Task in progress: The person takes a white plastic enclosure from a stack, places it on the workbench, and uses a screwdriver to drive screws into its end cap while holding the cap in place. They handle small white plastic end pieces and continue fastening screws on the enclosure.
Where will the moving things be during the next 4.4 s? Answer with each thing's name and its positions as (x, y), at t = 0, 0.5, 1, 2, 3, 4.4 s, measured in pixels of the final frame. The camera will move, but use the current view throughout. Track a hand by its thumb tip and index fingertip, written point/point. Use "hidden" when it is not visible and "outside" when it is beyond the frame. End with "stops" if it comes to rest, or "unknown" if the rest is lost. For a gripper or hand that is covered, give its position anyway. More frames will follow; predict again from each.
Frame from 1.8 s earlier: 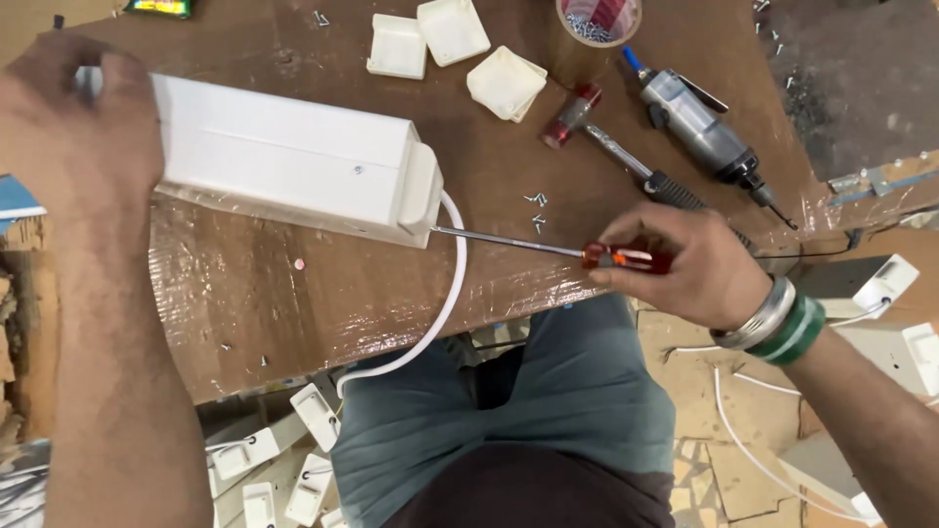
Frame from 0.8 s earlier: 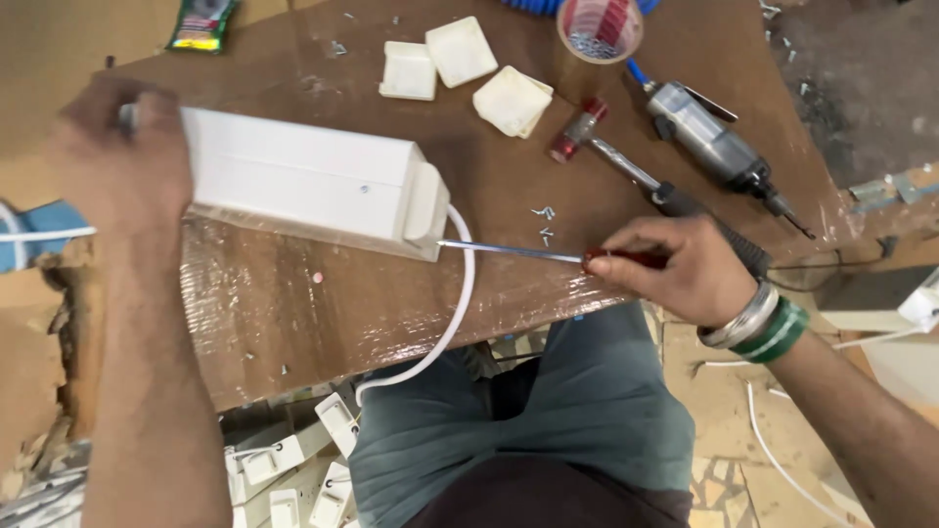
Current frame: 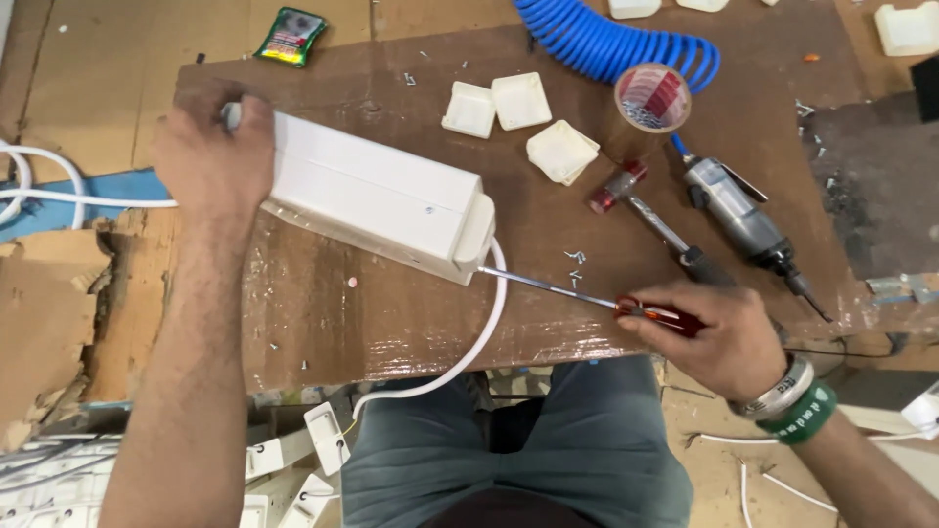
white plastic enclosure with cable: (359, 194) (358, 192) (360, 196) (348, 184) (365, 201) (314, 189)
red-handled screwdriver: (616, 305) (613, 315) (614, 319) (606, 305) (606, 313) (627, 256)
left hand: (244, 104)/(240, 92) (245, 102)/(244, 97) (245, 113)/(248, 100) (238, 103)/(243, 90) (262, 123)/(258, 109) (482, 203)/(451, 170)
right hand: (628, 322)/(639, 305) (627, 322)/(632, 316) (631, 316)/(631, 315) (616, 318)/(620, 310) (609, 327)/(617, 308) (635, 282)/(643, 242)

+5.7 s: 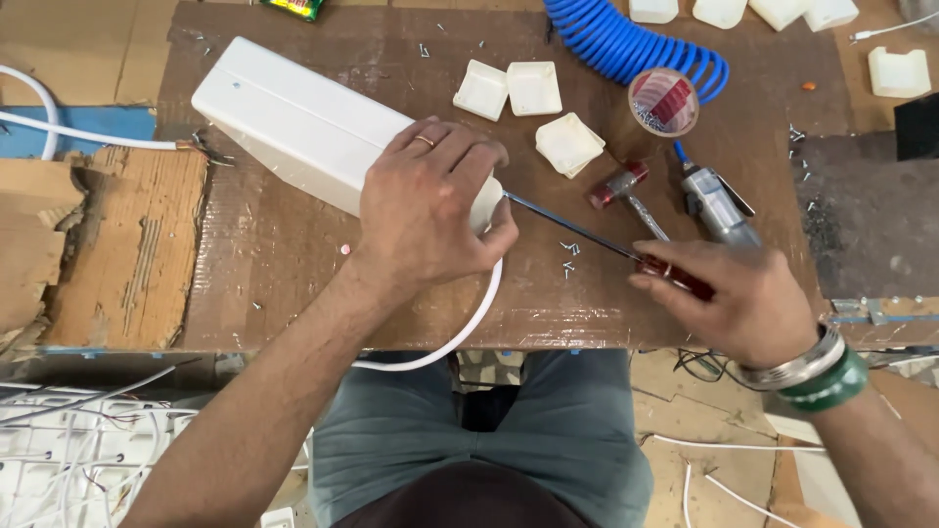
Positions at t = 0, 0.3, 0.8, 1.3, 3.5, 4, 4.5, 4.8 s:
white plastic enclosure with cable: (337, 141) (340, 143) (341, 140) (337, 141) hidden (354, 214) (890, 521) (842, 464)
red-handled screwdriver: (635, 260) (638, 265) (640, 261) (640, 256) hidden hidden (685, 233) (685, 233)
left hand: (494, 200)/(490, 158) (493, 204)/(490, 160) (498, 211)/(493, 161) (495, 211)/(494, 163) (428, 366)/(391, 313) (461, 429)/(466, 422) outside outside
right hand: (639, 284)/(645, 244) (645, 286)/(646, 249) (647, 284)/(656, 264) (645, 282)/(651, 251) unknown

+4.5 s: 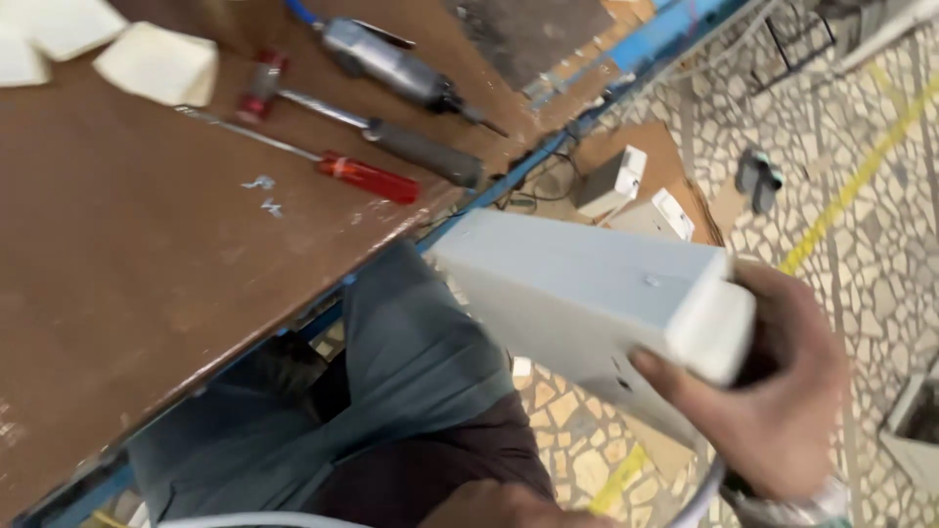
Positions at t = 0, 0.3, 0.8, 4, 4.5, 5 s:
white plastic enclosure with cable: (587, 315) (590, 249) (571, 276) hidden hidden hidden
left hand: outside (636, 303)/(631, 296) (587, 347)/(573, 352) unknown
right hand: (642, 359)/(722, 269) (651, 296)/(659, 287) (612, 279)/(608, 282) unknown

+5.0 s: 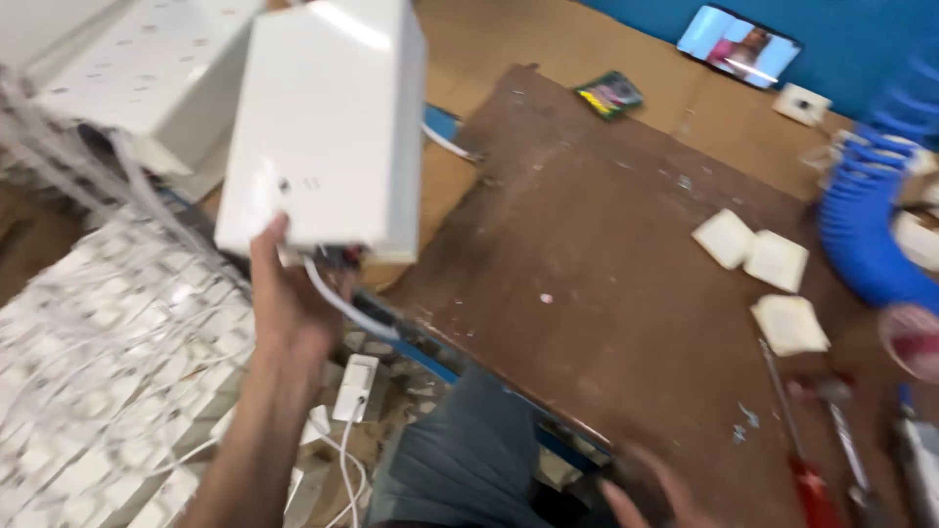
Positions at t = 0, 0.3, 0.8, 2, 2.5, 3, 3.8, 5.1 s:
white plastic enclosure with cable: (326, 129) (640, 288) (690, 301) (703, 305) stops
small white plastic end cap: (789, 323) (789, 323) (789, 323) (670, 502) outside (658, 522) (660, 505) (657, 496)
left hand: (276, 215)/(317, 210) (522, 350)/(558, 359) (582, 395)/(656, 419) (677, 496)/(685, 492) outside/(685, 513) outside/(682, 485) (690, 517)/(688, 476) (686, 515)/(686, 469)

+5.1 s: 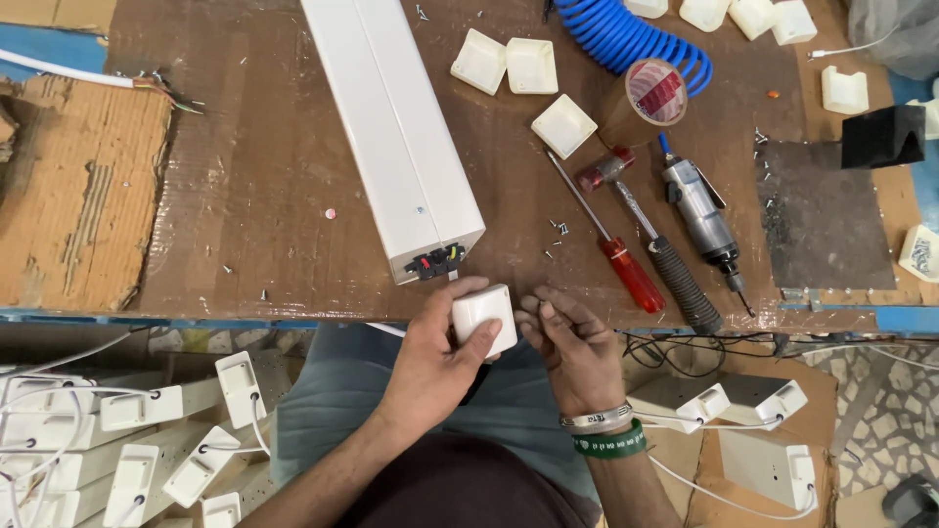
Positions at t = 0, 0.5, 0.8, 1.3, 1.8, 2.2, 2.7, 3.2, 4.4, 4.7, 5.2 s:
small white plastic end cap: (484, 320) (487, 325) (488, 326) (486, 327) (483, 329) (484, 328) (487, 326) (492, 336) (507, 309) (497, 306) (502, 327)
left hand: (496, 326)/(486, 287) (499, 331)/(490, 291) (500, 331)/(492, 292) (498, 330)/(490, 293) (495, 332)/(488, 295) (496, 333)/(488, 295) (499, 331)/(490, 291) (503, 340)/(494, 302) (490, 304)/(496, 282) (480, 303)/(485, 282) (488, 322)/(492, 296)
right hand: (548, 312)/(543, 294) (546, 305)/(536, 285) (556, 295)/(546, 282) (543, 291)/(540, 271) (570, 282)/(568, 263) (549, 277)/(549, 262) (525, 305)/(520, 295) (536, 301)/(534, 295) (528, 343)/(531, 337) (512, 345)/(518, 338) (535, 329)/(538, 310)

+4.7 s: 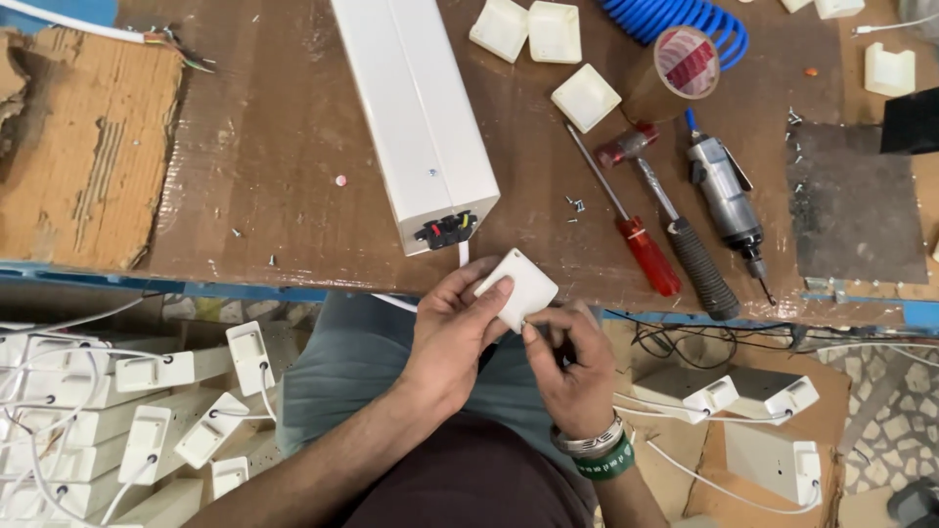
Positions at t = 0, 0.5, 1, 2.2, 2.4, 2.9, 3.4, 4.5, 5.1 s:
red-handled screwdriver: (625, 217) (625, 217) (625, 217) (643, 258) (595, 360) (576, 393) (556, 380) (550, 382) (559, 390)
small white plastic end cap: (516, 289) (521, 310) (495, 342) (477, 295) (467, 285) (455, 279) (452, 240) (462, 219) (462, 219)
left hand: (499, 284)/(505, 263) (507, 304)/(511, 278) (457, 317)/(493, 322) (457, 304)/(469, 297) (450, 295)/(457, 287) (437, 291)/(427, 272) (434, 254)/(430, 245) (505, 286)/(531, 289) (516, 285)/(536, 285)
right hand: (530, 329)/(537, 322) (554, 314)/(557, 295) (526, 337)/(511, 321) (646, 288)/(651, 276) (617, 390)/(611, 369) (588, 422)/(600, 388) (566, 408)/(573, 375) (581, 411)/(548, 391) (573, 425)/(539, 404)

